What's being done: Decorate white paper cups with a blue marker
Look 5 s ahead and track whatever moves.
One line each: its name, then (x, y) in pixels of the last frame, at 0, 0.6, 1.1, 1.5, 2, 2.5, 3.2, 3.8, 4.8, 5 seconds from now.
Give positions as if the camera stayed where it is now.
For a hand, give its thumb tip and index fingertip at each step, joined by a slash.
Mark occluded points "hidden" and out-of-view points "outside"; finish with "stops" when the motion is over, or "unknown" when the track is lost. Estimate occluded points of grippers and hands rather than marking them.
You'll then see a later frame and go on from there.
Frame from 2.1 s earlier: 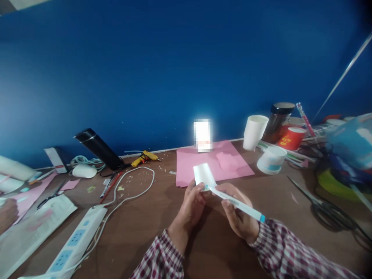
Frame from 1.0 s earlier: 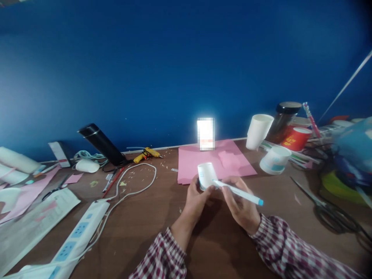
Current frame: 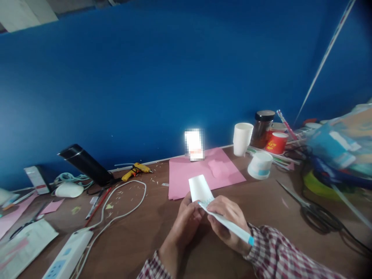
blue marker with white barrel: (228, 224) (229, 204) (228, 203) (228, 203) (228, 203) (229, 202) (231, 198) (233, 196) (235, 191) (235, 192)
right hand: (211, 213)/(207, 214) (214, 199)/(213, 200) (213, 199)/(212, 200) (212, 199)/(212, 200) (212, 200)/(212, 201) (213, 198)/(213, 199) (216, 195)/(214, 196) (218, 192)/(217, 194) (220, 187)/(220, 191) (221, 188)/(220, 191)

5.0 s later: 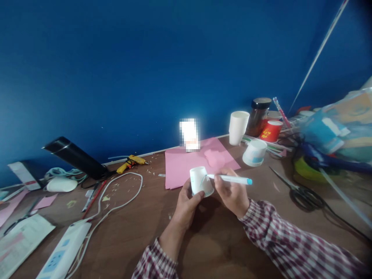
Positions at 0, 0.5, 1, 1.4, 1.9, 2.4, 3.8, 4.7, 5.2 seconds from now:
blue marker with white barrel: (230, 179) (231, 179) (230, 179) (231, 179) (230, 179) (230, 179) (231, 178) (227, 187) (227, 186)
right hand: (216, 175)/(216, 179) (216, 176)/(215, 179) (216, 175)/(215, 178) (217, 176)/(216, 177) (216, 176)/(216, 179) (216, 177)/(215, 179) (217, 175)/(216, 178) (213, 182)/(211, 183) (213, 182)/(211, 183)

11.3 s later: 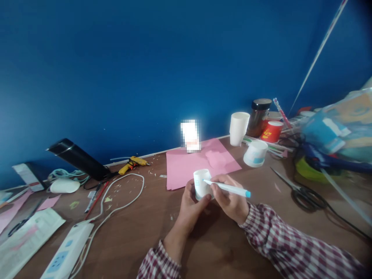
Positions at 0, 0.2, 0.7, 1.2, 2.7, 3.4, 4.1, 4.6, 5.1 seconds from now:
blue marker with white barrel: (227, 188) (227, 188) (229, 186) (228, 186) (228, 186) (228, 185) (229, 184) (232, 181) (231, 182)

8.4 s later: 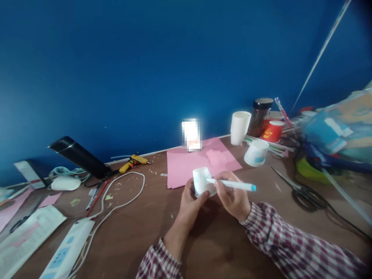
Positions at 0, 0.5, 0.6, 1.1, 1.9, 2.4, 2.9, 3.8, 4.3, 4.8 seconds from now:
blue marker with white barrel: (231, 184) (228, 185) (228, 185) (228, 184) (227, 185) (227, 185) (228, 184) (264, 239) hidden hidden
right hand: (216, 181)/(214, 181) (215, 181)/(213, 182) (215, 181)/(213, 182) (215, 181)/(213, 182) (214, 182)/(212, 183) (214, 182)/(212, 183) (214, 182)/(212, 183) (217, 200)/(216, 202) unknown

